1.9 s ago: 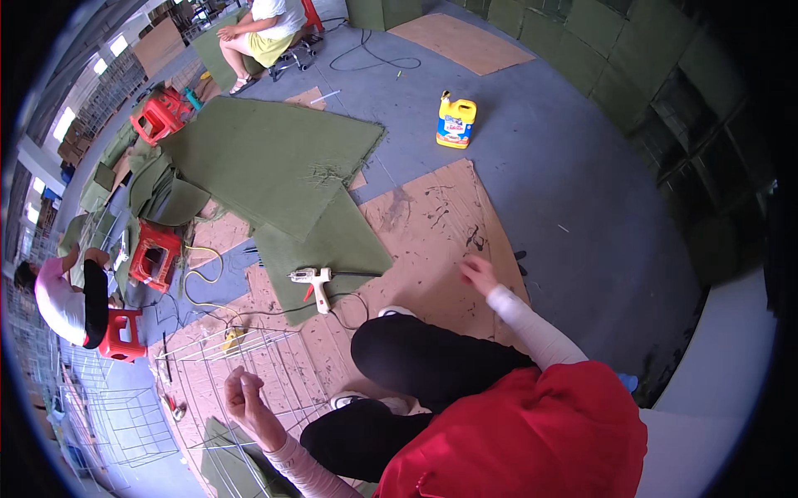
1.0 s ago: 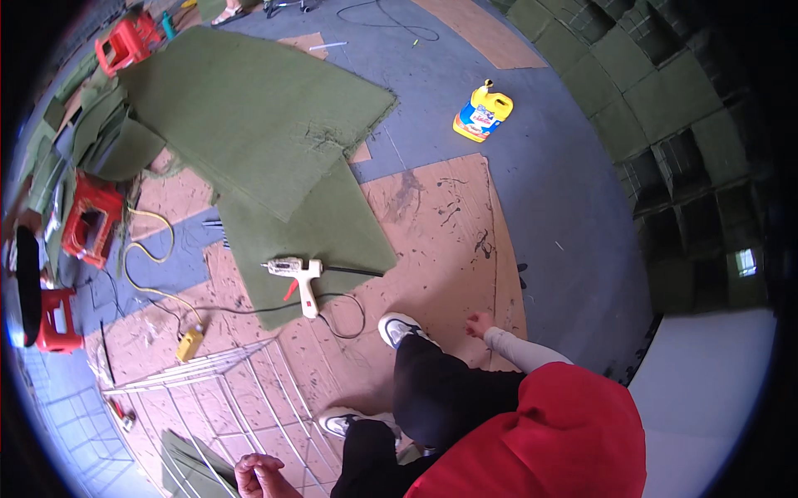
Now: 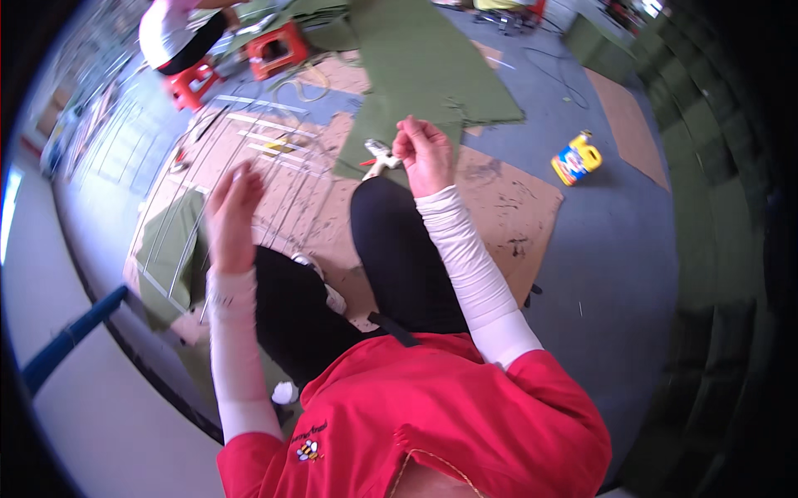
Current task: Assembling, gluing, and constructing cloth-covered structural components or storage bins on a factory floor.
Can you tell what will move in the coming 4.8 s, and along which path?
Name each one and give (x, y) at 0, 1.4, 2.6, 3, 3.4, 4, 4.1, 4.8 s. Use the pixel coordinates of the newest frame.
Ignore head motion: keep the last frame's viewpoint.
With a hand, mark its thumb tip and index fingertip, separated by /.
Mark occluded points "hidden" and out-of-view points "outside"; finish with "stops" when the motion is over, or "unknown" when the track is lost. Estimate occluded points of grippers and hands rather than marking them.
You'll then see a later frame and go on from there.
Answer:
left hand: (238, 173)/(252, 162) (245, 132)/(287, 107) (273, 121)/(307, 110) (241, 119)/(295, 87) (239, 122)/(294, 89) (237, 123)/(292, 89) (237, 123)/(293, 90) (237, 122)/(299, 89)
right hand: (412, 120)/(402, 128) (238, 163)/(249, 132) (290, 144)/(290, 141) (291, 124)/(293, 114) (293, 124)/(292, 115) (293, 137)/(292, 124) (292, 138)/(292, 124) (287, 123)/(293, 112)

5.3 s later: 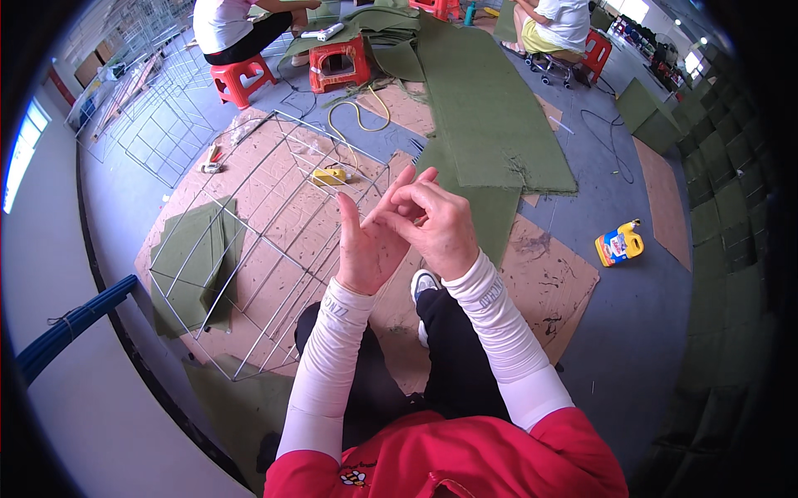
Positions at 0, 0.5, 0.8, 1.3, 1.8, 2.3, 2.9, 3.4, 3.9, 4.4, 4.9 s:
left hand: (331, 192)/(416, 169) (335, 192)/(417, 168) (339, 192)/(420, 171) (325, 192)/(409, 161) (320, 191)/(400, 160) (320, 192)/(394, 161) (321, 190)/(392, 159) unknown
right hand: (388, 212)/(403, 204) (392, 211)/(406, 205) (396, 210)/(410, 205) (381, 231)/(398, 207) (379, 230)/(390, 205) (381, 246)/(381, 207) (379, 244)/(378, 204) (395, 248)/(381, 245) (397, 246)/(387, 242) (401, 248)/(392, 244) (390, 245)/(392, 235)

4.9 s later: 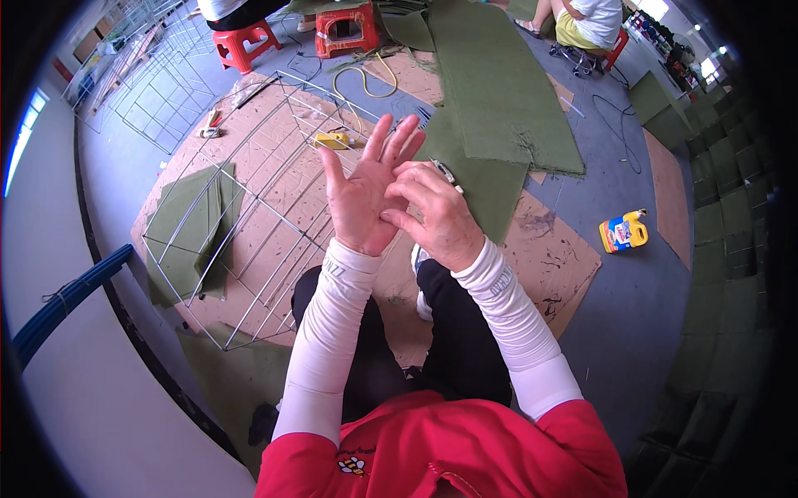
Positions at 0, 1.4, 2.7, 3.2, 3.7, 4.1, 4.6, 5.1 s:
left hand: (317, 149)/(395, 117) (331, 149)/(415, 130) (422, 178)/(425, 163) (408, 173)/(413, 165) stops
right hand: (395, 207)/(398, 195) (415, 164)/(424, 155) (433, 168)/(430, 183) (420, 170)/(416, 176) stops

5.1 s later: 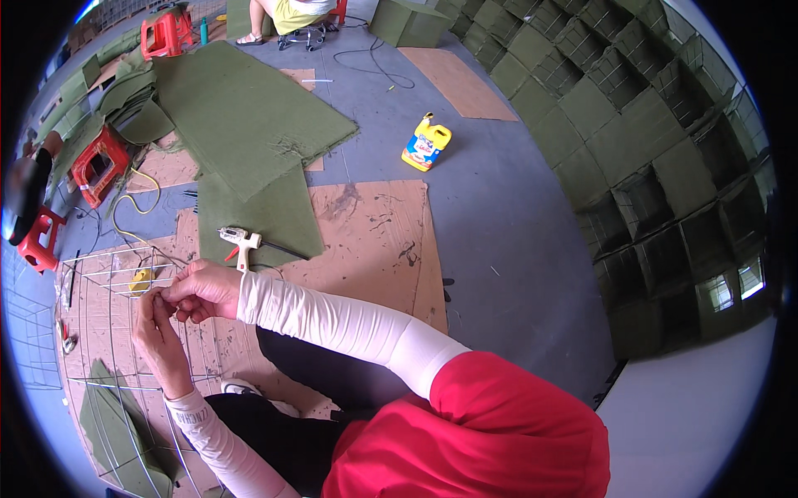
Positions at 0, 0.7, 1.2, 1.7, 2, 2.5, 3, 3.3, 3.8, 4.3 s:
left hand: (156, 298)/(161, 290) (146, 303)/(163, 293) (168, 328)/(182, 329) (179, 340)/(190, 353) (177, 332)/(194, 338) (176, 326)/(189, 339) (169, 327)/(181, 334) (173, 332)/(183, 338) (173, 327)/(182, 324) (173, 328)/(184, 325)
right hand: (165, 292)/(169, 299) (162, 303)/(162, 311) (197, 347)/(189, 348) (213, 365)/(195, 371) (218, 366)/(203, 368) (210, 354)/(197, 354) (200, 335)/(189, 337) (202, 348)/(190, 352) (200, 343)/(190, 348) (204, 350)/(182, 351)

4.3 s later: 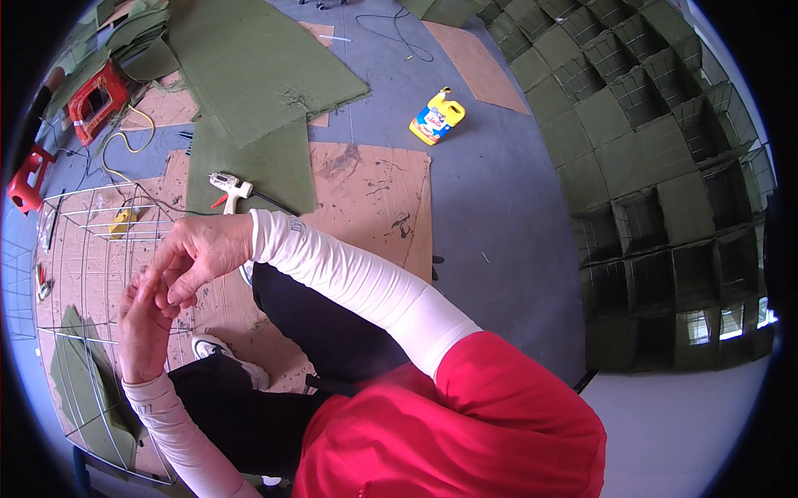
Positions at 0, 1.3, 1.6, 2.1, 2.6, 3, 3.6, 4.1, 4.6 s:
left hand: (145, 276)/(157, 273) (129, 270)/(144, 248) (116, 267)/(125, 245) (123, 263)/(134, 245) (135, 230)/(147, 213) (393, 191)/(396, 197) (355, 234)/(359, 235) (361, 237)/(362, 238) (362, 235)/(362, 235)
right hand: (176, 305)/(151, 304) (147, 247)/(152, 246) (195, 179)/(203, 191) (408, 280)/(412, 288) (366, 263)/(370, 265) (378, 232)/(380, 232) (364, 237)/(368, 244) stops

